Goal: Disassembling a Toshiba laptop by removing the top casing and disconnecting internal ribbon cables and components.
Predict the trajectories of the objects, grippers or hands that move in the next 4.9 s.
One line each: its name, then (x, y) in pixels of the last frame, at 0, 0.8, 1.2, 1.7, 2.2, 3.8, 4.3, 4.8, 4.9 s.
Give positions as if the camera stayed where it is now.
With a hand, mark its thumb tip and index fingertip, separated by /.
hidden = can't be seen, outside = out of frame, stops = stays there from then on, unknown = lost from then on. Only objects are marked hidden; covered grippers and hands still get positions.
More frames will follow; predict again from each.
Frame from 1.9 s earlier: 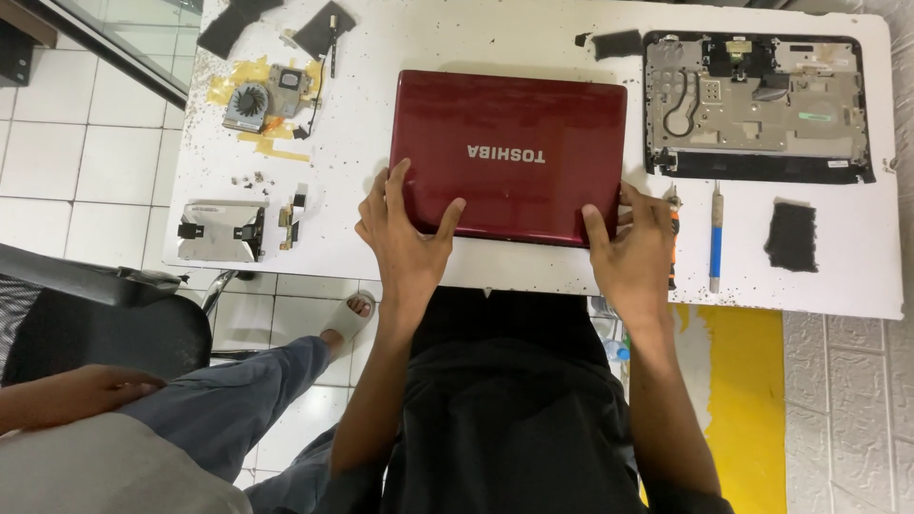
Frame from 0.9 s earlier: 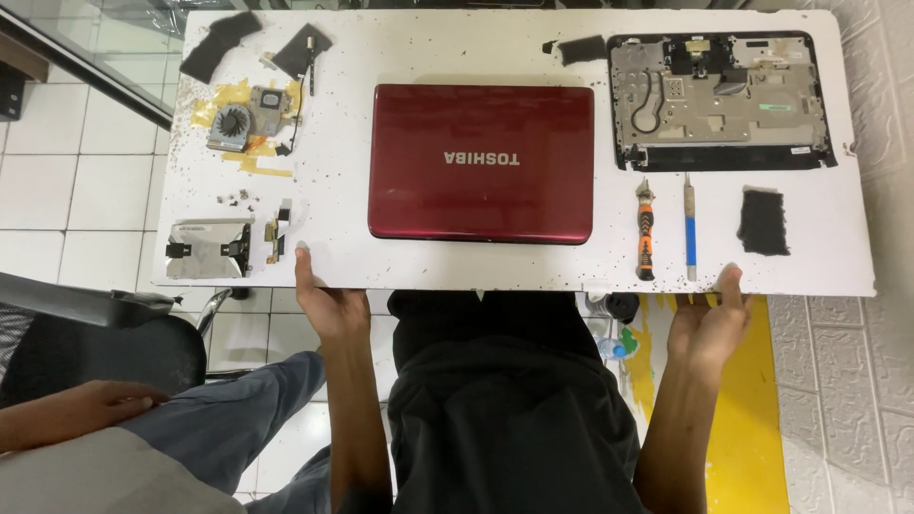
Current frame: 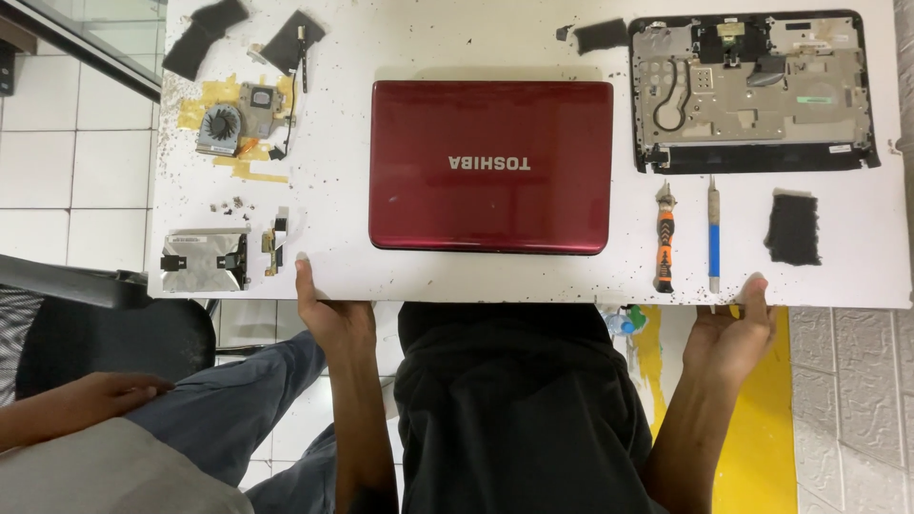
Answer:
red Toshiba laptop: (491, 166) (491, 166) (491, 166) (493, 168) (494, 167) (492, 161) (498, 127) (494, 116) (494, 113)
left hand: (299, 259)/(311, 232) (305, 249)/(310, 242) (460, 249)/(430, 193) (485, 261)/(488, 171) (500, 254)/(531, 186) (527, 60)/(534, 71) unknown
right hand: (757, 279)/(762, 275) (752, 269)/(743, 272) (770, 245)/(774, 254) (574, 193)/(606, 160) (549, 266)/(544, 253) (538, 275)/(527, 256) (539, 270)/(526, 252) (529, 269)/(523, 251) (523, 268)/(522, 246)

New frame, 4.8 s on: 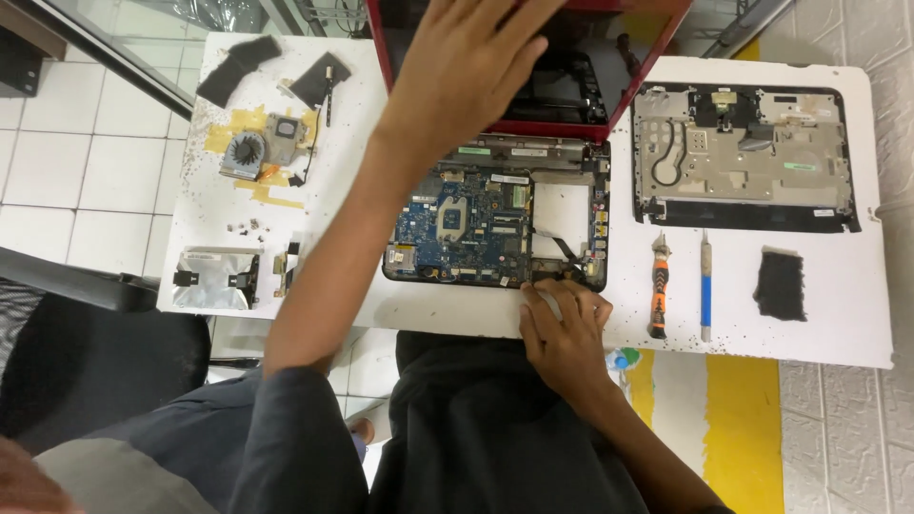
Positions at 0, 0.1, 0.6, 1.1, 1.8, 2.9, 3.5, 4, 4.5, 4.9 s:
thin black ribbon cable with white tip: (563, 247) (563, 247) (563, 247) (563, 247) (563, 247) (563, 247) (563, 247) (561, 246) (562, 241) (592, 238)
left hand: (547, 38)/outside (534, 103)/(557, 63) (488, 244)/(485, 225) (489, 248)/(489, 225) (489, 250)/(489, 226) (490, 248)/(490, 225) (425, 212)/(421, 190) (467, 215)/(474, 194) (511, 231)/(518, 224) (503, 229)/(515, 234)
right hand: (527, 304)/(522, 287) (523, 303)/(522, 282) (533, 269)/(530, 270) (525, 265)/(530, 238) (521, 262)/(530, 230) (521, 261)/(532, 229) (580, 229)/(597, 206) (546, 250)/(550, 224) (548, 237)/(543, 232) (583, 235)/(575, 221)

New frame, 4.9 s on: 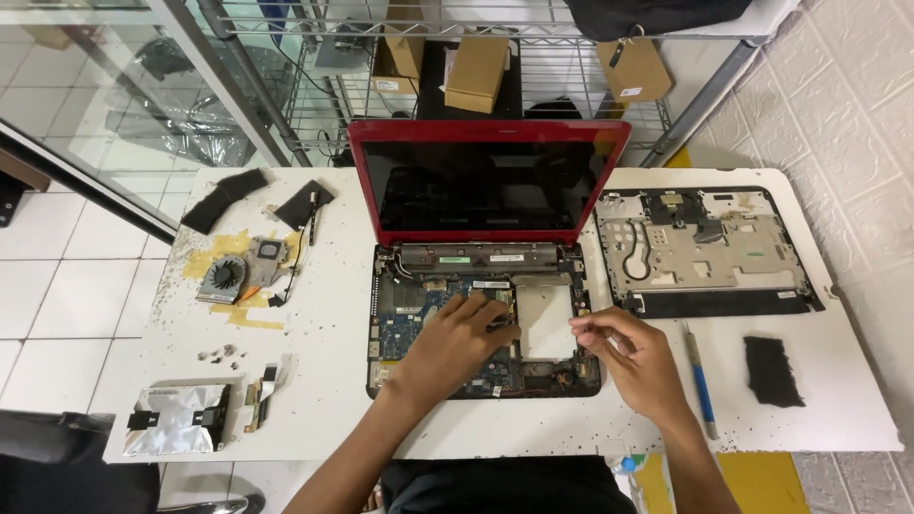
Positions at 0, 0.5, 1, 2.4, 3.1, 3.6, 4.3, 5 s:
thin black ribbon cable with white tip: (587, 337) (590, 331) (571, 344) (568, 334) (572, 339) (575, 340) (561, 334) (541, 331)
left hand: (498, 335)/(511, 339) (493, 342)/(510, 335) (570, 366)/(564, 340) (569, 332)/(569, 328) (568, 336)/(562, 334) (570, 336)/(568, 337) (552, 338)/(554, 336) (506, 341)/(507, 331)
right hand: (579, 335)/(569, 322) (607, 325)/(586, 327) (578, 350)/(564, 329) (574, 346)/(571, 329) (581, 341)/(576, 334) (577, 341)/(576, 329) (572, 341)/(559, 337) (544, 331)/(546, 324)

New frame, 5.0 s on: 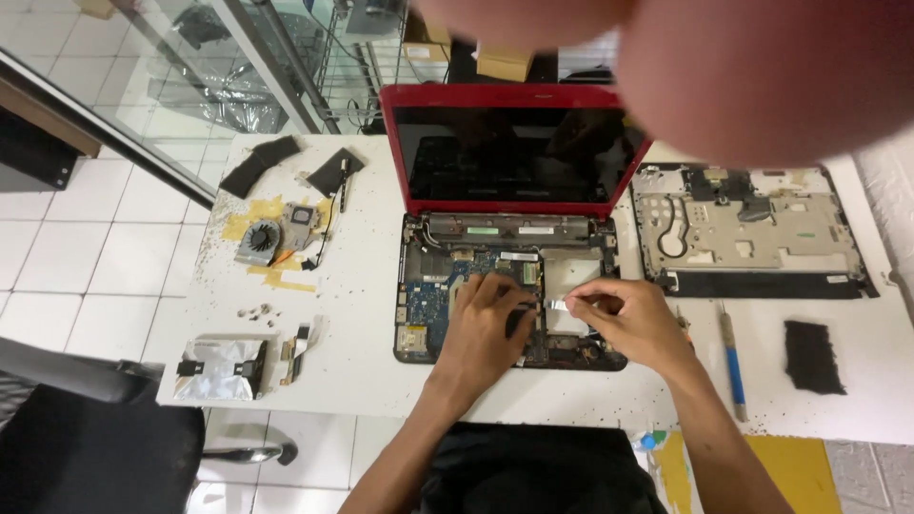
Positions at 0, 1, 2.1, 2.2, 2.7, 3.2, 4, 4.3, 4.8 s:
right hand: (570, 307)/(572, 300) (563, 306)/(557, 307) (563, 306)/(558, 310) (561, 306)/(558, 309) (551, 307)/(553, 312) (553, 302)/(556, 314) stops

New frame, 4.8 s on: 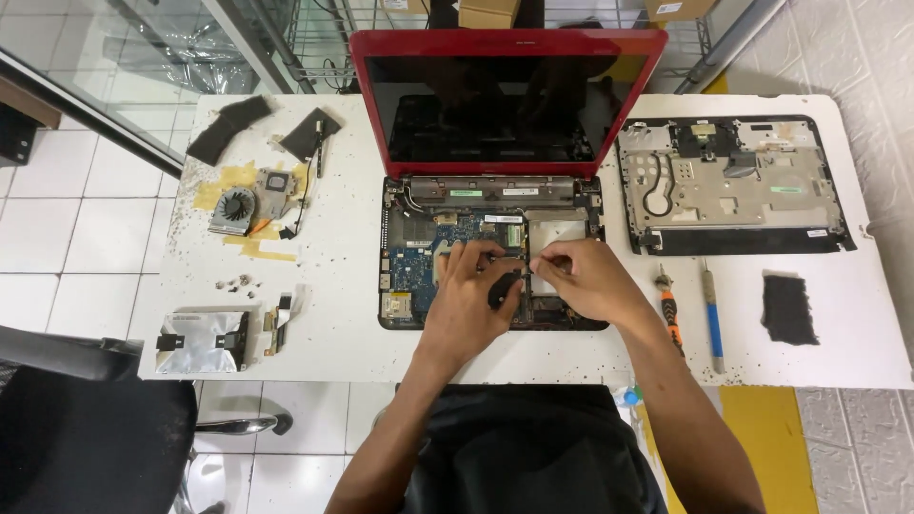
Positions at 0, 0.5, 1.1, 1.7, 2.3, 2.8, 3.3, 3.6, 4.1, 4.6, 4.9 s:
thin black ribbon cable with white tip: (536, 273) (531, 273) (531, 275) (531, 276) (532, 274) (532, 274) (540, 282) (548, 283) stops
left hand: (516, 285)/(522, 269) (513, 287)/(519, 271) (513, 289)/(520, 272) (513, 290)/(520, 273) (513, 290)/(518, 279) (513, 288)/(518, 280) (527, 276)/(525, 278) (535, 279)/(536, 283) (536, 280)/(537, 284) (536, 284)/(538, 285) (522, 282)/(525, 281)
right hand: (534, 260)/(533, 271) (530, 266)/(532, 272) (534, 267)/(532, 271) (532, 270)/(532, 275) (531, 267)/(531, 277) (529, 266)/(528, 275) (543, 277)/(534, 278) (554, 287)/(544, 283) (551, 288)/(547, 287) stops

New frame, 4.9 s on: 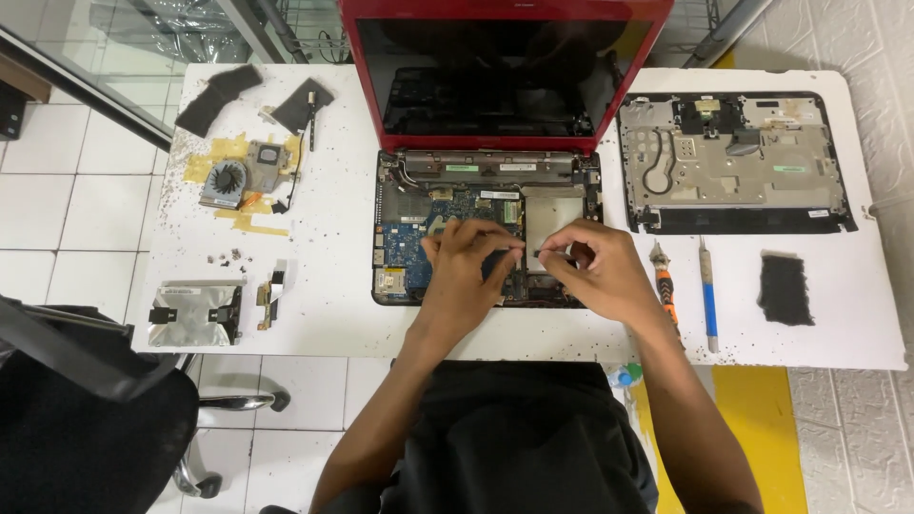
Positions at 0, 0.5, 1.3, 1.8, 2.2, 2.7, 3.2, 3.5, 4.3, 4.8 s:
thin black ribbon cable with white tip: (550, 256) (531, 255) (527, 248) (531, 246) (529, 244) (528, 243) (527, 243) (528, 243) (531, 248) (541, 257)
left hand: (519, 252)/(521, 252) (510, 269)/(511, 250) (506, 273)/(517, 248) stops
right hand: (542, 258)/(543, 255) (531, 251)/(528, 257) (527, 246)/(529, 254) (528, 243)/(531, 248) (530, 244)/(529, 254) (526, 236)/(527, 250) (528, 240)/(530, 249) stops

